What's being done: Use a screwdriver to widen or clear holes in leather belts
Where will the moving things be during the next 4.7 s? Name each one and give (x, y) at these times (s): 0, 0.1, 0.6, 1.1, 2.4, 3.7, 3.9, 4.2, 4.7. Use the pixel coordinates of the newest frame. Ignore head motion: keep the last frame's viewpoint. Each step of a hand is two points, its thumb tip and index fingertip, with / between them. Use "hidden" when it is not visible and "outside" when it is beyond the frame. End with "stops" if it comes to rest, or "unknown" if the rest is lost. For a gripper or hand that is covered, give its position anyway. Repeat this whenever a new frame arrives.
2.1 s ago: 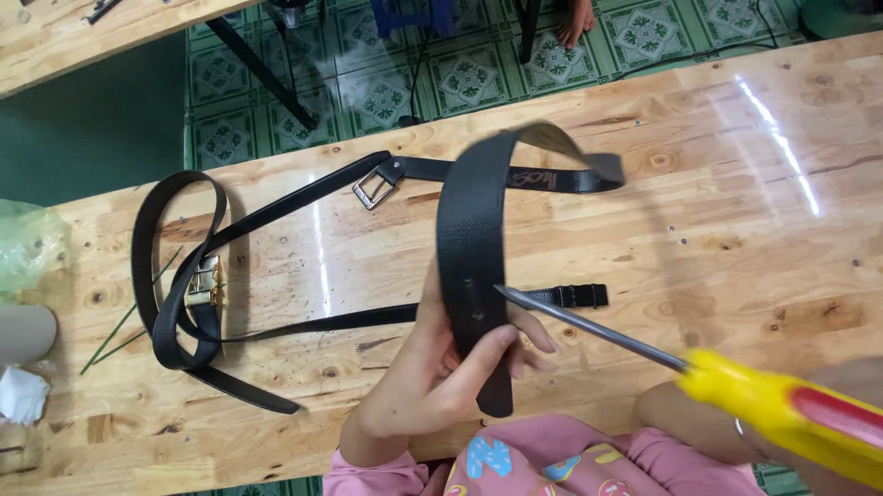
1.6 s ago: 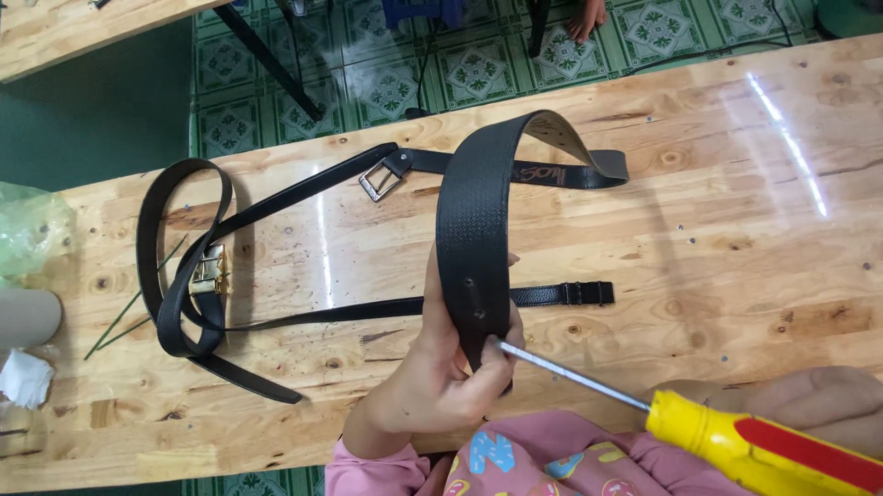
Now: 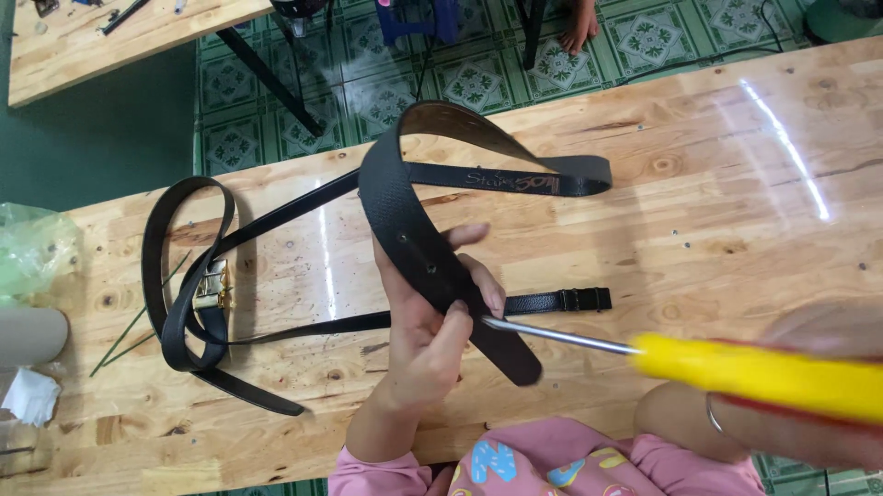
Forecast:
yellow and red screwdriver: (697, 364) (767, 331) (733, 248) (593, 371) (674, 473) (643, 469) (643, 437) (644, 388) (628, 373)
black leather belt with silver buckle and lettering: (393, 200) (423, 200) (671, 227) (581, 264) (455, 267) (426, 279) (417, 280) (411, 278) (410, 277)
left hand: (463, 299)/(396, 218) (472, 307)/(422, 230) (549, 349)/(596, 295) (497, 305)/(536, 266) (459, 318)/(447, 231) (471, 360)/(432, 290) (459, 351)/(432, 288) (444, 342)/(404, 271) (435, 333)/(398, 251)
right hand: (873, 362)/(789, 340) outside/(870, 299) (714, 236)/(647, 182) (566, 380)/(540, 352) outside outside unknown

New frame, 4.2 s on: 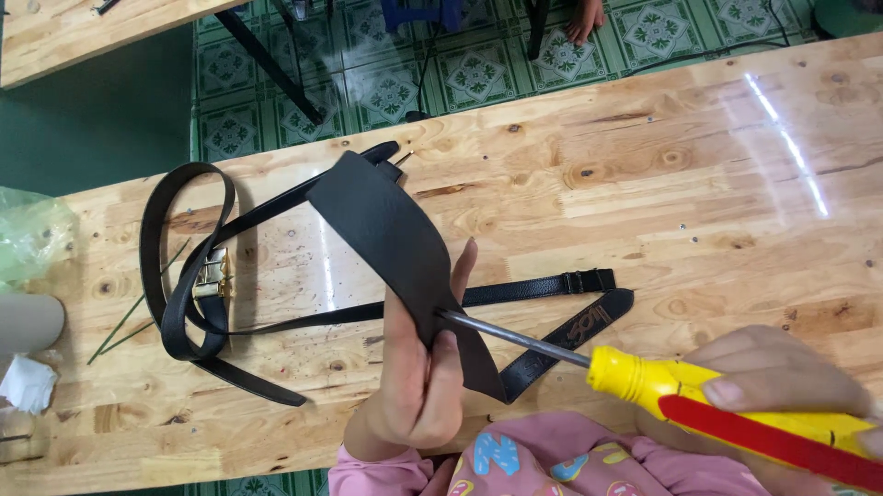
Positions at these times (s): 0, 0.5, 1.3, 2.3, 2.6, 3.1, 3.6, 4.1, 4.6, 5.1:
yellow and red screwdriver: (648, 383) (630, 367) (634, 367) (585, 346) (589, 337) (587, 322) (569, 329) (644, 394) (715, 390) (719, 389)
black leather belt with silver buckle and lettering: (414, 269) (413, 268) (385, 273) (381, 262) (411, 248) (396, 253) (357, 277) (419, 275) (513, 276) (517, 276)
left hand: (446, 334)/(407, 261) (438, 325)/(401, 240) (369, 310)/(367, 239) (372, 298)/(388, 222) (402, 309)/(409, 223) (401, 315)/(392, 229) (320, 295)/(342, 229) (399, 312)/(393, 246) (470, 321)/(516, 237) (475, 315)/(514, 234)
right hand: (832, 466)/(735, 387) (742, 418)/(757, 357) (766, 433)/(733, 361) (641, 425)/(699, 376) (634, 367)/(651, 332) (626, 363)/(638, 299) (654, 373)/(683, 330) (747, 478)/(690, 410) (751, 420)/(793, 372) (780, 416)/(748, 355)

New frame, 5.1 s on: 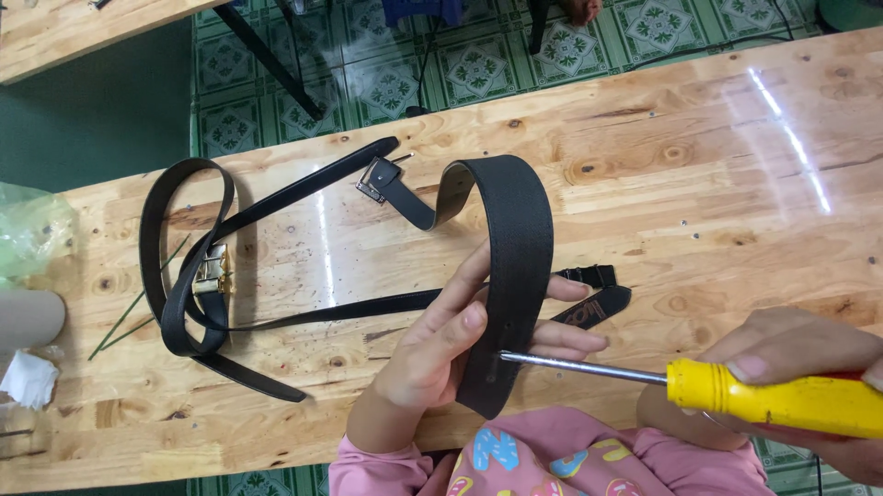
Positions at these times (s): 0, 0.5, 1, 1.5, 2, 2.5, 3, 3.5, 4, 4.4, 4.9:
yellow and red screwdriver: (724, 390) (746, 362) (624, 385) (606, 391) (656, 366) (633, 408) (618, 402) (633, 404) (648, 398) (697, 274) (730, 269)
black leather belt with silver buckle and lettering: (520, 276) (510, 271) (460, 250) (445, 251) (467, 250) (455, 253) (429, 254) (474, 244) (523, 247) (579, 259) (596, 281)
left hand: (478, 315)/(517, 233) (477, 307)/(512, 229) (443, 277)/(442, 205) (426, 282)/(424, 213) (445, 282)/(446, 210) (427, 274)/(422, 203) (400, 258)/(386, 195) (455, 250)/(447, 185) (507, 277)/(511, 209) (548, 292)/(574, 239) (552, 320)/(582, 259)
right hand: (787, 418)/(754, 356) (867, 433)/(775, 357) (679, 472)/(684, 429) (661, 474)/(638, 468) (734, 404)/(744, 391) (649, 457)/(671, 435) (642, 458)/(634, 440) (714, 483)/(686, 462) (727, 469)/(703, 446) (740, 283)/(742, 226) (824, 278)/(769, 195)

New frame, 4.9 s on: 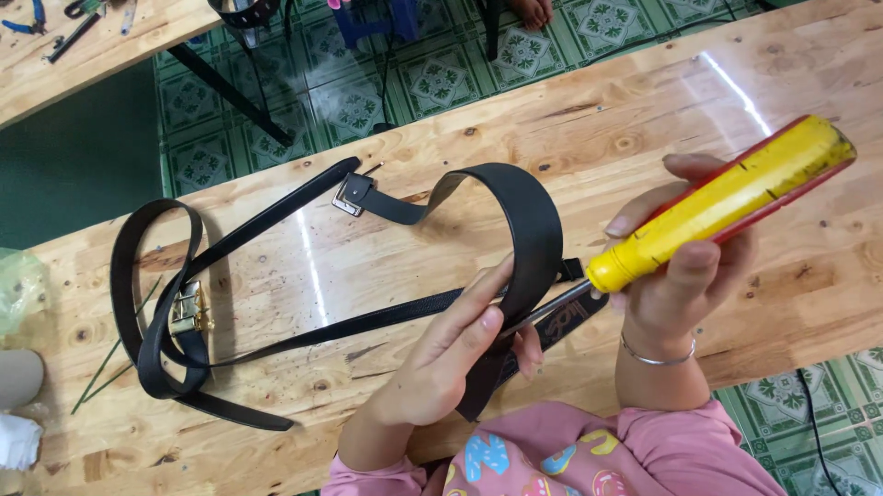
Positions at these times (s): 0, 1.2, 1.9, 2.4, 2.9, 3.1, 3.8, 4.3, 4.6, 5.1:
yellow and red screwdriver: (642, 251) (680, 371) (537, 417) (546, 385) (544, 409) (552, 407) (522, 332) (524, 252) (522, 269) (526, 261)
black leather belt with silver buckle and lettering: (531, 276) (485, 259) (390, 268) (387, 273) (352, 285) (329, 289) (349, 284) (349, 278) (330, 285) (333, 281)
left hand: (493, 318)/(518, 256) (460, 297)/(472, 229) (362, 278)/(356, 217) (372, 307)/(378, 242) (329, 303)/(314, 245) (305, 306)/(285, 249) (331, 306)/(315, 243) (349, 308)/(309, 236) (330, 310)/(273, 242) (357, 331)/(303, 248)
right hand: (709, 250)/(673, 176) (758, 467)/(716, 358) (548, 434)/(539, 421) (547, 438)/(567, 382) (553, 441)/(558, 403) (562, 424)/(530, 388) (557, 362)/(564, 306) (557, 249)/(664, 152) (649, 235)/(653, 191) (653, 222)/(656, 162)

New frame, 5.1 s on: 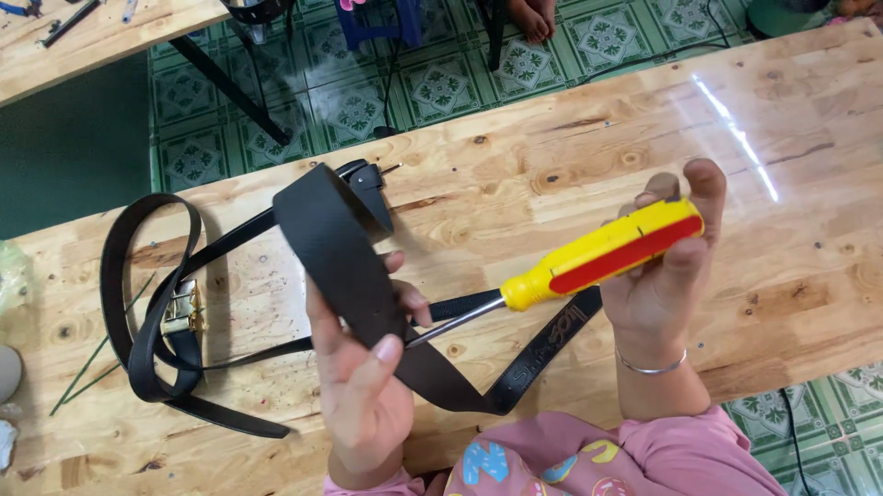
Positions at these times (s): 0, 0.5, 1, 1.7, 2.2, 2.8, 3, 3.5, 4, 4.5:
yellow and red screwdriver: (552, 277) (522, 253) (546, 306) (541, 246) (534, 303) (524, 234) (518, 237) (527, 243) (544, 241) (534, 283)
black leather belt with silver buckle and lettering: (362, 292) (324, 304) (361, 290) (336, 321) (329, 326) (368, 293) (353, 304) (365, 308) (390, 291) (393, 309)
left hand: (387, 345)/(329, 257) (354, 344)/(270, 274) (314, 310)/(315, 236) (314, 341)/(318, 228) (287, 335)/(281, 244) (323, 289)/(307, 222) (308, 306)/(288, 235) (329, 315)/(303, 237) (352, 295)/(345, 226) (346, 306)/(342, 234)
right hand: (687, 244)/(685, 184) (621, 208)/(626, 145) (696, 312)/(719, 230) (589, 192)/(634, 134) (603, 314)/(696, 205) (589, 200)/(655, 114) (576, 207)/(607, 130) (578, 208)/(614, 137) (599, 206)/(639, 120) (583, 234)/(616, 152)

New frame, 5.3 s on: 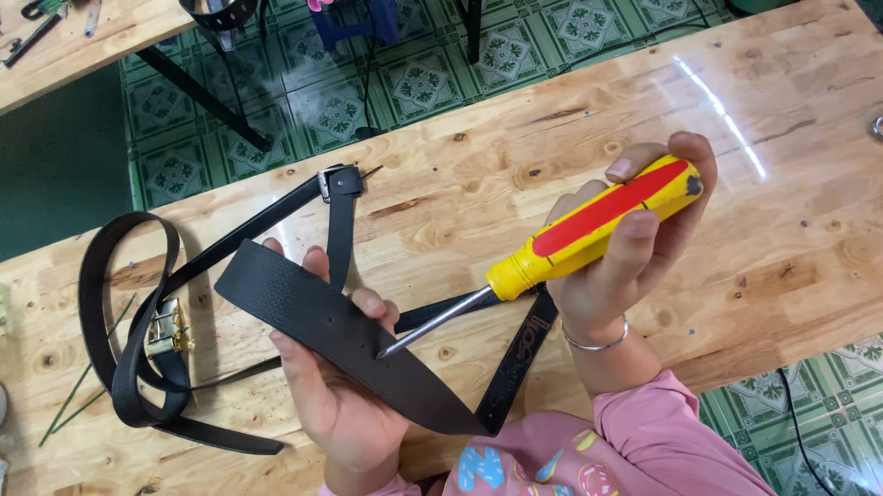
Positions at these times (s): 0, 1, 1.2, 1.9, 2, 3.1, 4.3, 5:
yellow and red screwdriver: (538, 258) (521, 251) (516, 278) (426, 272) (432, 271) (483, 274) (590, 299) (663, 206)
black leather belt with silver buckle and lettering: (342, 331) (312, 340) (382, 276) (376, 271) (383, 267) (425, 266) (415, 262) (359, 295)
left hand: (272, 339)/(273, 258) (269, 352)/(249, 269) (396, 305)/(405, 250) (432, 301)/(411, 249) (436, 304)/(412, 244) (479, 320)/(451, 257) (376, 263)/(433, 244) (325, 260)/(286, 209)
right hand: (644, 211)/(670, 147) (547, 202)/(602, 141) (528, 243)/(534, 183) (517, 480)/(508, 488) outside (479, 302)/(490, 213) (714, 324)/(690, 267) (716, 245)/(704, 233)

